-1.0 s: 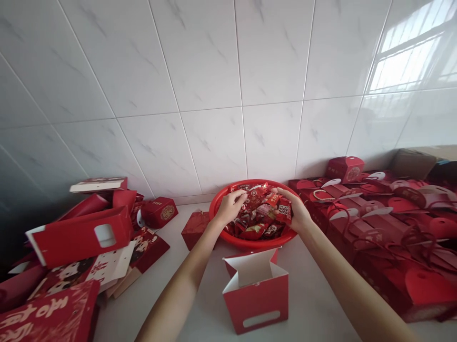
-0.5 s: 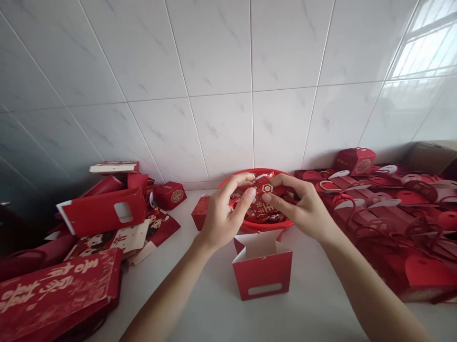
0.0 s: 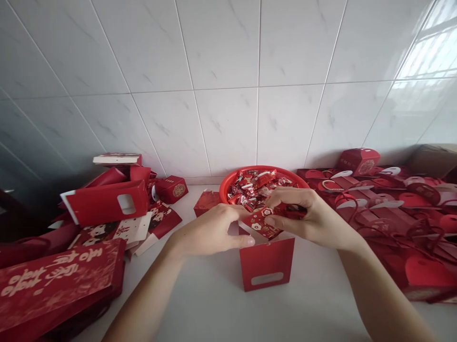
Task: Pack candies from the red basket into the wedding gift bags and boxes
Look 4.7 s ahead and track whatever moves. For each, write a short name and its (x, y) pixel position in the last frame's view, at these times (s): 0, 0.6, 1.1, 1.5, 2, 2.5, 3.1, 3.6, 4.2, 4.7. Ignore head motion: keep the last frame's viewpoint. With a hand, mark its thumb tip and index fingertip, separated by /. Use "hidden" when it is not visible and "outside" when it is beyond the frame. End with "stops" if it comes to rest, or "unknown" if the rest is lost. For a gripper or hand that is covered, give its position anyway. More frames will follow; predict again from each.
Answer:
red gift bag with window: (266, 256) (265, 252) (266, 250) (266, 251) (267, 248) (268, 249) (267, 251) (265, 248) (262, 246) (262, 244)
handful of red wrapped candies: (263, 222) (263, 206) (270, 216) hidden hidden hidden hidden hidden hidden hidden
left hand: (254, 241)/(259, 234) (250, 232)/(263, 222) (252, 235)/(269, 218) (252, 234)/(268, 216) (253, 235)/(266, 216) (253, 235)/(264, 217) (253, 235)/(265, 215) (253, 228)/(264, 195) (249, 217)/(254, 223) (255, 222)/(253, 224)
right hand: (267, 217)/(267, 220) (262, 198)/(253, 196) (267, 186)/(266, 203) (262, 192)/(265, 207) outside outside (284, 213)/(272, 212) (279, 229)/(268, 216) (273, 221)/(287, 230) (282, 223)/(280, 223)

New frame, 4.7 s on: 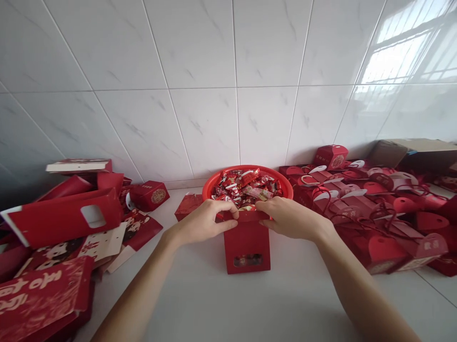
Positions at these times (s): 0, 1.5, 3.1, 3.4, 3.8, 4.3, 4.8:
red gift bag with window: (247, 243) (250, 223) hidden hidden hidden hidden hidden
red gift box with rounded flaps: (150, 196) (150, 196) (150, 196) (150, 196) (152, 177) (155, 149) (257, 244)
right hand: (265, 220)/(262, 221) (273, 195)/(267, 201) unknown

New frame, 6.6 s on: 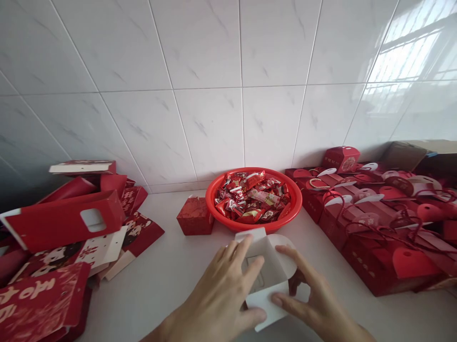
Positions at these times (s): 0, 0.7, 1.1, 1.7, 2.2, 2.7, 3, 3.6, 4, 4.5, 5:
red gift box with rounded flaps: (263, 276) (251, 281) (254, 276) (247, 273) stops
long pink candy packet: (264, 198) (264, 198) (262, 192) (273, 171) (280, 171) (279, 169) (279, 170) (273, 174) (277, 167) (277, 172) (264, 165)
left hand: (259, 315)/(263, 269) (255, 332)/(252, 269) (264, 327)/(258, 276) (247, 201)/(252, 201) (263, 212)/(269, 198) (263, 202)/(257, 199) (263, 180)/(259, 182) (270, 195)/(263, 193) (262, 174)/(259, 183) (242, 171)/(241, 178) (227, 182)/(230, 185)
right hand: (274, 292)/(275, 248) (285, 250)/(277, 236) (261, 200)/(262, 197) (269, 174)/(273, 177) (272, 175)/(277, 175) (272, 174)/(278, 175) (272, 174)/(278, 175) (265, 179)/(272, 178) (270, 176)/(274, 172) (269, 171)/(273, 167) (254, 185)/(263, 178)

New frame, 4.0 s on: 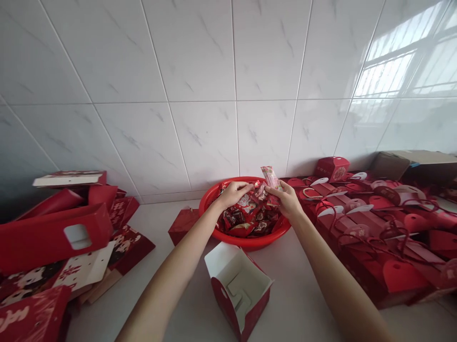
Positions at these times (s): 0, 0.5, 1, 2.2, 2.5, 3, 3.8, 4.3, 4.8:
long pink candy packet: (271, 179) (270, 185) (256, 182) (257, 182) (261, 180) (286, 167) (306, 158) stops
dark red candy packet: hidden hidden (239, 212) (246, 205) (251, 202) (274, 198) (288, 191) stops
left hand: (257, 185)/(254, 194) (236, 184)/(236, 190) (222, 194)/(224, 197) (257, 213)/(257, 203) (261, 206)/(263, 197) (240, 217)/(255, 214) (259, 215)/(276, 206) (274, 219)/(278, 212) (263, 205)/(269, 201)
right hand: (264, 188)/(268, 184) (263, 184)/(266, 180) (246, 202)/(256, 193) (253, 199)/(264, 199) (255, 194)/(265, 195) (276, 182)/(289, 185) (293, 174)/(304, 177) stops

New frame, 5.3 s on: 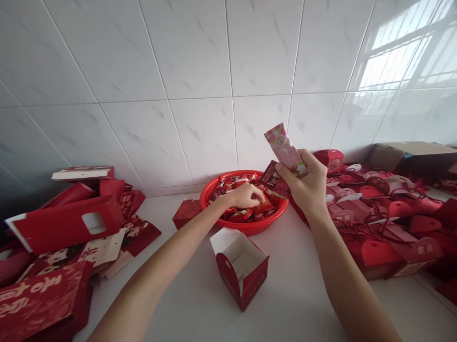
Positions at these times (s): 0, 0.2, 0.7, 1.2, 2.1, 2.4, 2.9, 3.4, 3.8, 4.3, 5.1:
red gift box with rounded flaps: (240, 268) (240, 268) (240, 268) (240, 268) (244, 276) (245, 278) (248, 275) (249, 274) (249, 275) (257, 276) (270, 282)
long pink candy packet: (285, 150) (284, 151) (286, 151) (279, 154) (215, 224) (215, 235) (255, 260) (241, 263) (239, 266) (245, 261) hidden
dark red candy packet: (273, 179) (273, 180) (274, 180) (271, 182) (230, 251) (240, 277) (240, 277) (240, 277) (240, 277) (240, 277) hidden
bright red candy packet: hidden hidden (258, 200) (250, 211) hidden hidden hidden hidden hidden hidden hidden
left hand: (254, 202)/(263, 206) (253, 221)/(269, 219) (253, 208)/(259, 206) (246, 218)/(248, 206) (213, 282)/(221, 260) (213, 283)/(223, 262) (215, 291)/(234, 242) (215, 291)/(234, 241) (216, 291)/(233, 241) (226, 292)/(239, 246) (269, 340)/(272, 297)
right hand: (279, 166)/(287, 168) (278, 166)/(286, 168) (279, 166)/(288, 168) (274, 170)/(283, 171) (222, 238)/(224, 239) (222, 247)/(228, 249) (259, 250)/(258, 256) (253, 251)/(246, 251) (258, 251)/(260, 262) (269, 246)/(273, 248) (271, 260)/(268, 239)

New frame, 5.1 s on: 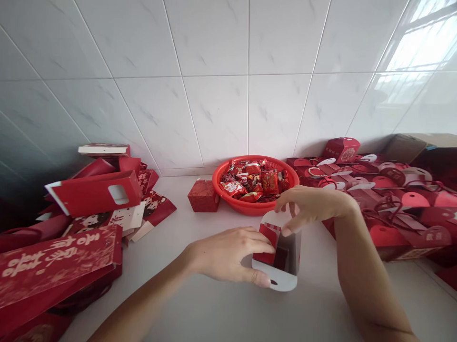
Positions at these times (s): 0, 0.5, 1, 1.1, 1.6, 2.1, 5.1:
red gift box with rounded flaps: (278, 253) (272, 247) (269, 249) (267, 250) (269, 253) (278, 261) hidden
left hand: (281, 292)/(281, 263) (275, 284)/(276, 248) (263, 244)/(266, 234) (263, 242)/(263, 227) (267, 244)/(269, 238) (276, 239)/(279, 237) (209, 200)/(210, 175)
right hand: (282, 233)/(278, 216) (273, 226)/(261, 201) (265, 221)/(265, 216) (266, 220)/(271, 225) (266, 237)/(273, 237) (271, 270)/(270, 236) (259, 286)/(242, 271)

